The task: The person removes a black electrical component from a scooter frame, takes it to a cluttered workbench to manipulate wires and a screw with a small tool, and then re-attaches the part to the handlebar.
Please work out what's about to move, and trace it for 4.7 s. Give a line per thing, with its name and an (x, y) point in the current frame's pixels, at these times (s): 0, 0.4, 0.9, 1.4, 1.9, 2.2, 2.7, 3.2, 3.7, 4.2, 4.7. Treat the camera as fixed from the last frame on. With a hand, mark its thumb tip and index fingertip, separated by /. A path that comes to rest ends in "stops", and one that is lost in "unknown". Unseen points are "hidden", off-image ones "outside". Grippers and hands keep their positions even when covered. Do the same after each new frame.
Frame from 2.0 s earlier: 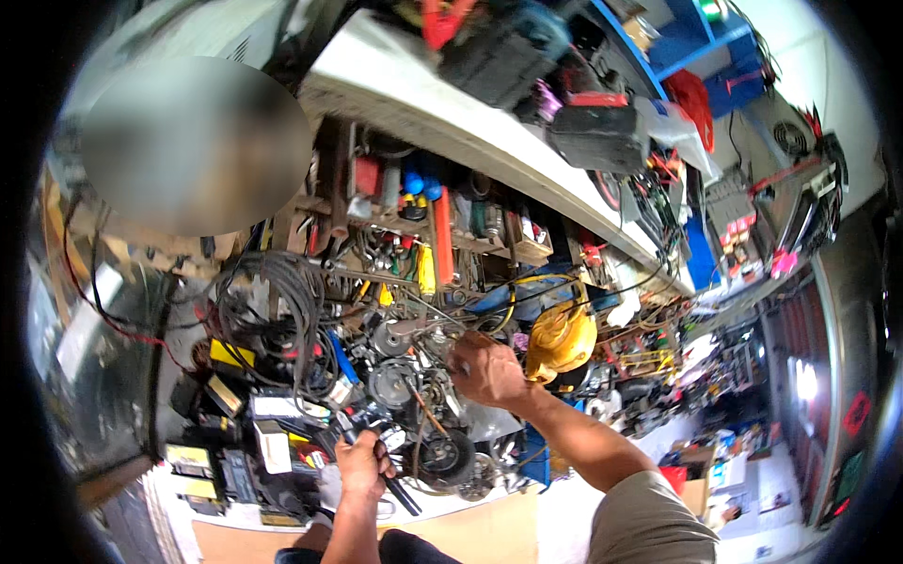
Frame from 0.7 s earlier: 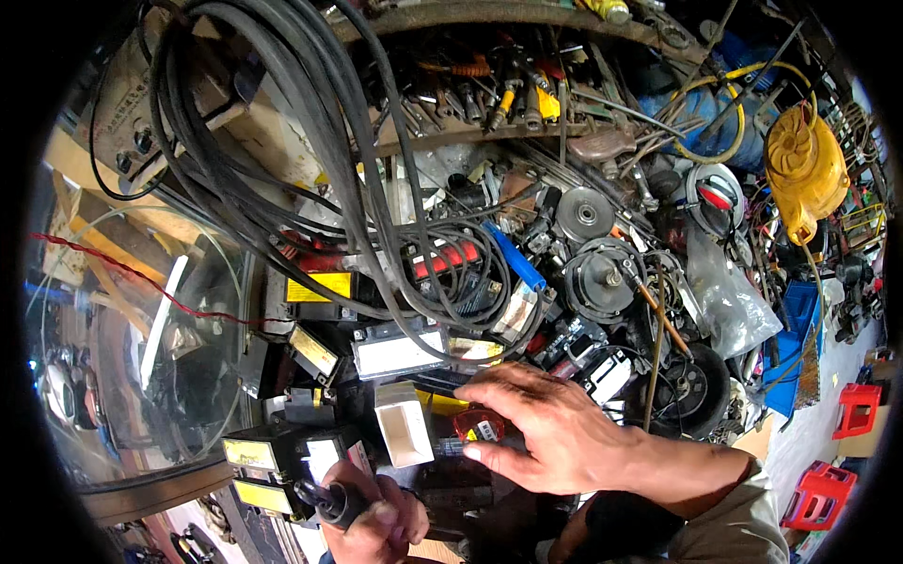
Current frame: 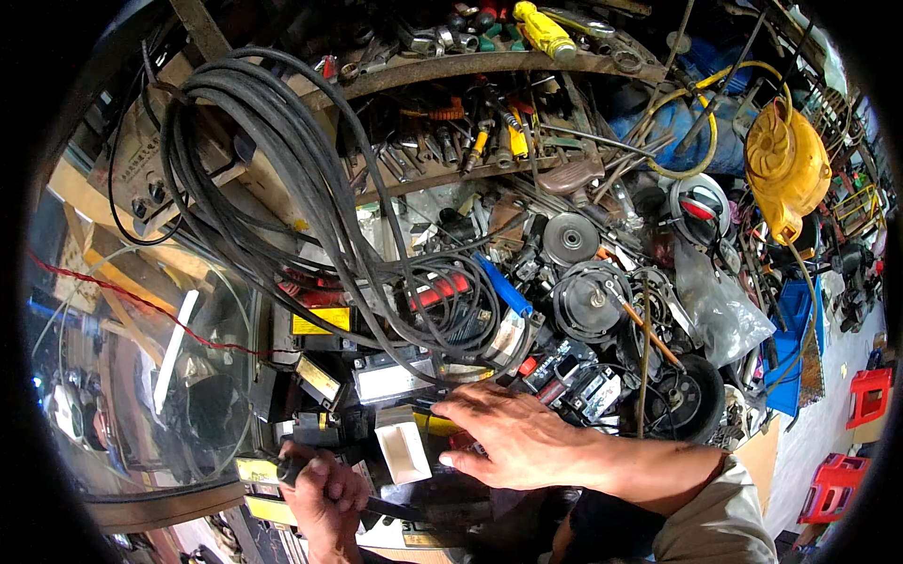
black cylindrical component with metal tip: (333, 489) (368, 431) (382, 352) (393, 358) (394, 353) (393, 353) (389, 343) (328, 502) (334, 505) (346, 501) (356, 499)
hex key set in orange holder: hidden hidden hidden hidden hidden hidden (495, 183) (385, 430) (364, 492) (380, 492) (385, 499)
left hand: (320, 460)/(311, 461) (361, 386)/(360, 402) (406, 342)/(403, 355) (416, 353)/(413, 348) (416, 350)/(413, 334) (413, 349)/(410, 345) (408, 336)/(406, 344) (316, 476)/(327, 461) (342, 490)/(346, 476) (355, 494)/(362, 479) (360, 490)/(371, 476)
right hand: (451, 456)/(445, 401) (495, 339)/(499, 289) (451, 91)/(467, 73) (490, 71)/(500, 66) (491, 59)/(495, 57) (491, 52)/(490, 50) (533, 181)/(504, 186) (426, 418)/(403, 425) (392, 490)/(385, 475) (395, 486)/(399, 479) (401, 505)/(393, 494)

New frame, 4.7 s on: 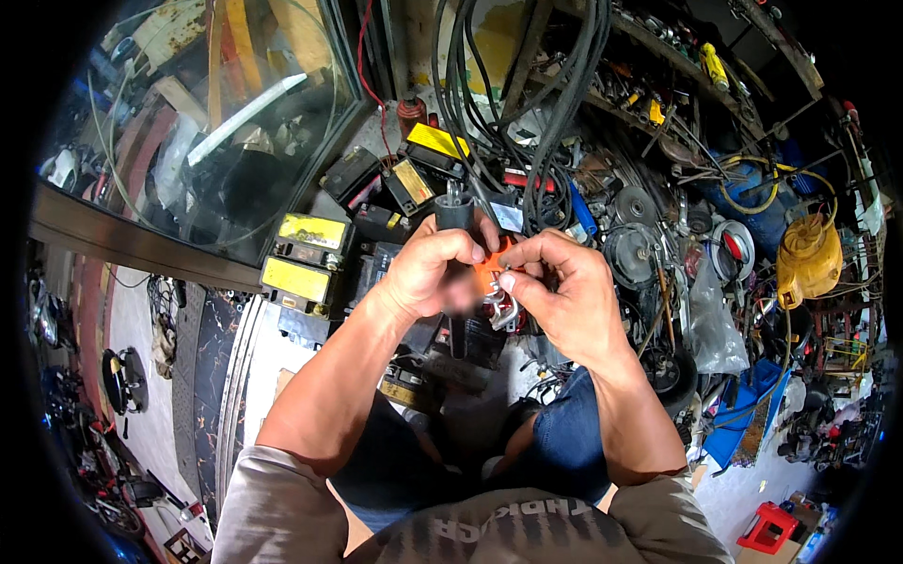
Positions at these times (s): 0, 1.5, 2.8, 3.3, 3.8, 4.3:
hex key set in orange holder: (492, 271) (486, 258) (487, 268) (497, 259) (493, 242) (492, 229)
silver hex key: hidden (534, 246) (561, 245) (561, 235) (569, 252) (548, 232)
left hand: (474, 254)/(490, 245) (471, 243)/(477, 234) (444, 186)/(488, 229) (439, 170)/(497, 203) (437, 167)/(481, 197) (434, 167)/(473, 199)
right hand: (508, 280)/(508, 265) (535, 255)/(539, 237) (561, 237)/(554, 242) (577, 238)/(566, 224) (594, 252)/(594, 241) (569, 242)/(569, 236)

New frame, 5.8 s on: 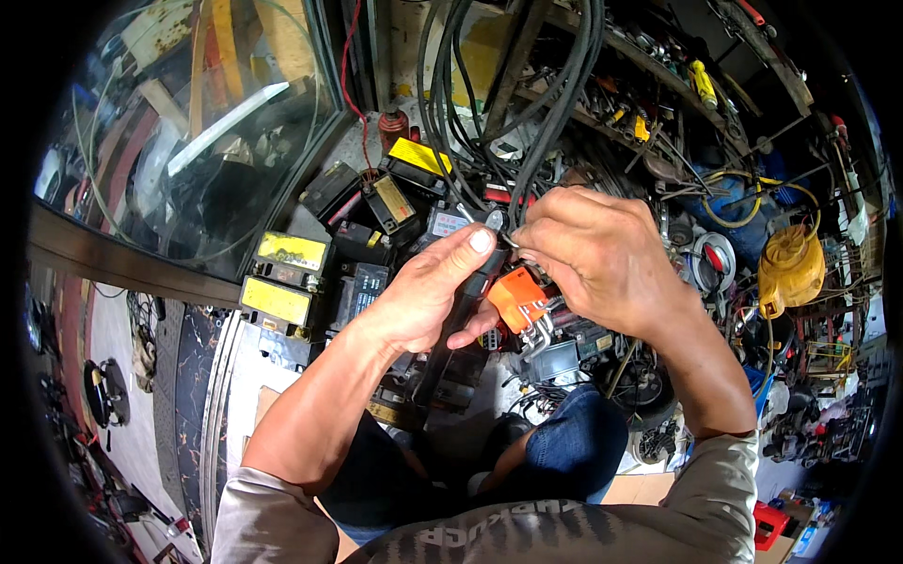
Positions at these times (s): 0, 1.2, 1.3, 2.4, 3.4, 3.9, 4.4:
black cylindrical component with metal tip: (460, 307) (443, 301) (442, 301) (446, 310) (446, 317) (458, 325) (459, 333)
hex key set in orange holder: (518, 298) (498, 271) (496, 271) (501, 283) (506, 297) (518, 307) (520, 313)
silver hex key: (512, 243) (556, 283) (554, 283) hidden hidden hidden hidden
silver hex key: hidden hidden hidden hidden (572, 248) (567, 298) (553, 313)
left hand: (481, 224)/(510, 255) (426, 195)/(481, 229) (425, 195)/(480, 229) (462, 213)/(488, 247) (452, 218)/(489, 258) (474, 224)/(506, 266) (483, 232)/(514, 274)
right hand: (543, 256)/(540, 246) (578, 297)/(583, 289) (575, 301)/(581, 291) (535, 310)/(532, 285) (574, 229)/(571, 255) (553, 325)/(545, 327) (554, 316)/(547, 319)

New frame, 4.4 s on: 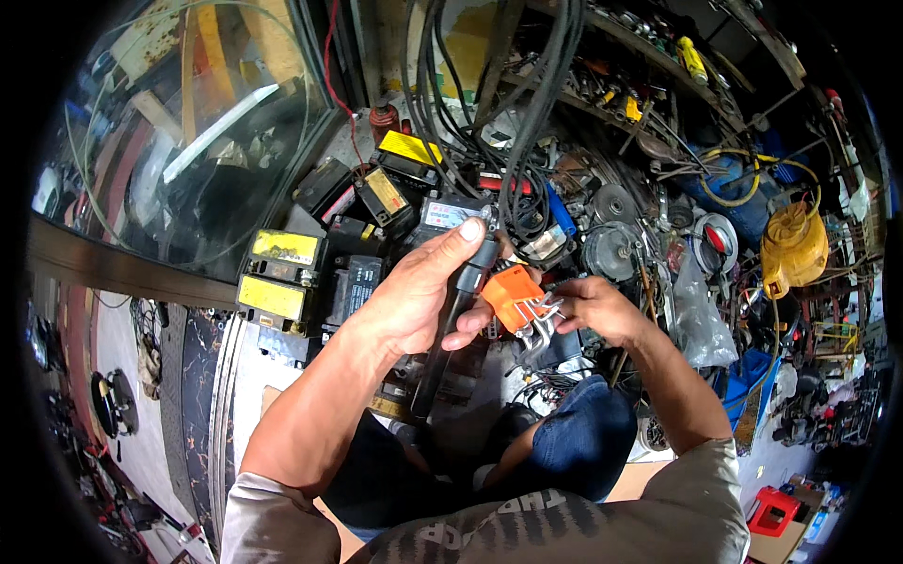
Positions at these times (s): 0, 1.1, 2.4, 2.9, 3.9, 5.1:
black cylindrical component with metal tip: (451, 319) (471, 323) (496, 283) (477, 324) (471, 298) (484, 263)
hex key set in orange holder: (514, 296) (528, 313) (530, 311) (539, 313) (523, 285) (527, 272)
silver hex key: (553, 299) (530, 253) (533, 264) (590, 267) (541, 256) (546, 288)
left hand: (471, 215)/(507, 257) (502, 235)/(527, 263) (509, 255)/(518, 252) (485, 224)/(529, 270) (492, 229)/(507, 232) (510, 270)/(512, 231)
right hand: (554, 302)/(547, 306) (553, 264)/(550, 245) (547, 280)/(551, 274) (630, 283)/(625, 276) (582, 300)/(587, 279) (593, 287)/(574, 313)

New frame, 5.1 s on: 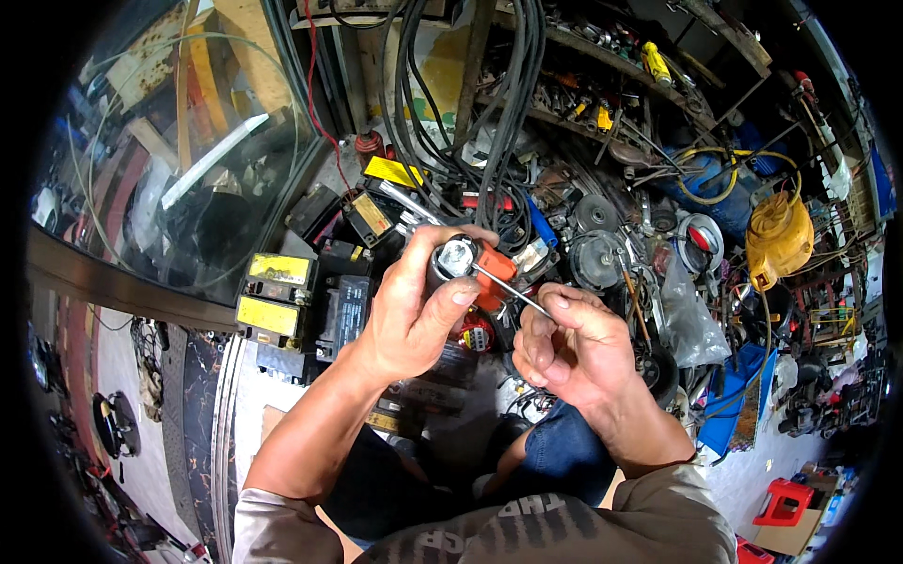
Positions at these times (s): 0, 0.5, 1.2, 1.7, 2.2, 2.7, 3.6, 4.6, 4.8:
black cylindrical component with metal tip: (451, 271) (437, 304) (433, 321) (448, 338) (443, 333) (441, 329) (426, 312) (432, 319) (427, 310)
hex key set in orange holder: (491, 276) (487, 294) (491, 313) (507, 332) (502, 321) (496, 309) (478, 283) (480, 292) (469, 279)
silver hex key: (512, 290) (510, 260) (523, 277) (568, 294) (515, 258) (550, 231) (495, 302) hidden hidden
left hand: (472, 274)/(478, 241) (438, 234)/(475, 253) (422, 228)/(473, 264) (448, 244)/(494, 284) (434, 229)/(488, 273) (443, 235)/(485, 269) (404, 211)/(461, 243) (417, 223)/(464, 256) (407, 216)/(450, 248)
right hand: (556, 287)/(540, 312) (530, 303)/(526, 311) (559, 294)/(572, 289) (559, 265)/(569, 263) (526, 266)/(532, 256) (552, 244)/(552, 233) (512, 331)/(514, 315) (519, 290)/(527, 244) (625, 98)/(613, 85)

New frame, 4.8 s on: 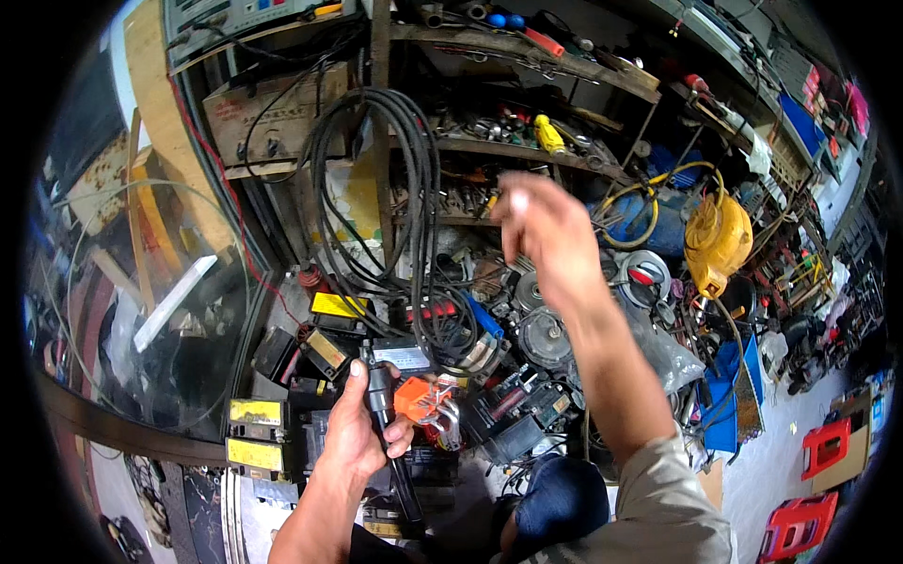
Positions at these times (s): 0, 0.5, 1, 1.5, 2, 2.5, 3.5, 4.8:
black cylindrical component with metal tip: (389, 434) (398, 451) (390, 440) (393, 442) (395, 444) (393, 447) (381, 442) (381, 442)
hex key set in orange holder: (419, 400) (428, 420) (414, 404) (419, 404) (422, 405) (418, 408) (416, 415) (408, 412)
small dark hex key: hidden hidden hidden hidden (566, 85) (552, 83) (415, 363) (478, 204)
left hand: (352, 358)/(397, 377) (360, 385)/(402, 398) (355, 376)/(387, 387) (360, 374)/(393, 386) (362, 375)/(394, 388) (358, 378)/(392, 389) (346, 376)/(395, 384) (345, 381)/(382, 390)
right hand: (516, 202)/(506, 188) (559, 85)/(550, 84) (567, 73)/(561, 78) (568, 79)/(563, 79) (570, 81)/(564, 86) (550, 87)/(547, 92) (427, 358)/(421, 355) (482, 203)/(480, 206)

